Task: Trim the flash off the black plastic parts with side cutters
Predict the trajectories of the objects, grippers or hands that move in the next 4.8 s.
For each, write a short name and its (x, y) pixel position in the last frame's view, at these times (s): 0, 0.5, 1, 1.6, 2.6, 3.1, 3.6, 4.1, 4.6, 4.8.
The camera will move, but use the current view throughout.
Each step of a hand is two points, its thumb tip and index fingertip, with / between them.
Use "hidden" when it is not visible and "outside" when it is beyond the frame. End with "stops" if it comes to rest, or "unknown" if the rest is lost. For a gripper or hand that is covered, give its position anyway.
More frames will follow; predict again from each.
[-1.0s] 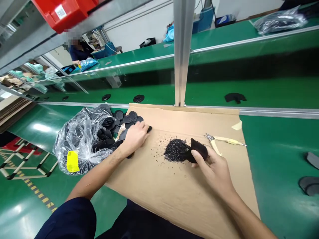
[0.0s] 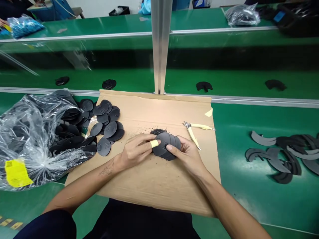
yellow-handled side cutters: (192, 129) (192, 129) (192, 129) (192, 129) (188, 129) (189, 132) (172, 150) (172, 151) (173, 147) (172, 147)
stack of black plastic parts: (167, 146) (162, 148) (159, 155) (159, 157) (153, 144) (149, 143) (150, 147) (149, 148) (150, 146) (151, 146)
left hand: (151, 143)/(160, 141) (161, 152)/(162, 142) (159, 156)/(163, 148) (158, 157)/(162, 149) (155, 146)/(157, 137) (154, 146)/(155, 138) (156, 150)/(158, 141) (155, 152)/(157, 144) (156, 150)/(158, 142) (154, 146)/(157, 141)
right hand: (166, 145)/(166, 142) (162, 149)/(163, 150) (162, 154)/(157, 154) (162, 155)/(159, 156) (176, 139)/(179, 125) (184, 136)/(185, 130) (166, 153)/(162, 140) (166, 153)/(162, 140) (167, 148)/(164, 139) (166, 148)/(164, 138)

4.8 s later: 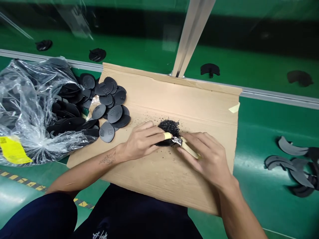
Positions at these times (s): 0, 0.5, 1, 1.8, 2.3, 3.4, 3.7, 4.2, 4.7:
yellow-handled side cutters: (184, 144) (181, 165) (184, 151) (185, 153) (183, 153) (183, 154) (190, 137) (202, 129) (202, 129)
stack of black plastic parts: (163, 142) (171, 150) (172, 151) (173, 156) (175, 154) (175, 160) (174, 160) (166, 154) (170, 155)
left hand: (166, 142)/(170, 137) (165, 143)/(172, 142) (167, 148)/(170, 143) (167, 152)/(171, 147) (168, 150)/(171, 147) (167, 153)/(173, 149) (167, 148)/(173, 147) (166, 143)/(171, 141) (169, 148)/(172, 142)
right hand: (179, 146)/(179, 134) (179, 157)/(175, 152) (182, 148)/(178, 139) (182, 149)/(177, 144) (181, 147)/(179, 140) (182, 152)/(176, 146) (187, 137)/(187, 130) (180, 147)/(177, 142) (187, 145)/(181, 152)

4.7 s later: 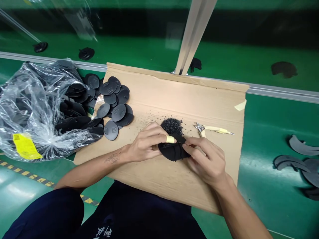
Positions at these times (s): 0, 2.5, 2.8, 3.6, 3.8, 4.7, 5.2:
stack of black plastic parts: (173, 149) (121, 53) stops
stack of black plastic parts: (196, 64) hidden (183, 65) (192, 145) (194, 144) (189, 146) (184, 147)
black oval plastic disc: hidden hidden hidden (128, 93) (142, 100) (180, 143) hidden
right hand: (191, 144)/(185, 151) (206, 141)/(198, 140) (201, 142)/(201, 128) (185, 142)/(180, 135) (188, 140)/(184, 135) (185, 143)/(187, 144) (179, 144)/(182, 145)

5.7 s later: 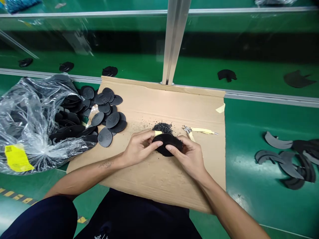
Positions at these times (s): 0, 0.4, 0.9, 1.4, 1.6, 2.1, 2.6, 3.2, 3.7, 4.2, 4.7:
stack of black plastic parts: (167, 144) (167, 144) (168, 144) (161, 149) stops
left hand: (163, 141)/(158, 143) (163, 141)/(155, 145) (164, 143)/(165, 136) (165, 152)/(171, 140) (164, 151)/(171, 139) (164, 153)/(168, 145) (164, 153)/(168, 145) (162, 149)/(166, 141) (162, 151)/(167, 143) (164, 152)/(168, 144) (164, 154)/(168, 142)
right hand: (166, 144)/(170, 145) (166, 144)/(170, 145) (165, 145)/(167, 145) (166, 149)/(160, 145) (167, 149)/(161, 145) (165, 150)/(158, 146) (164, 151)/(160, 148) stops

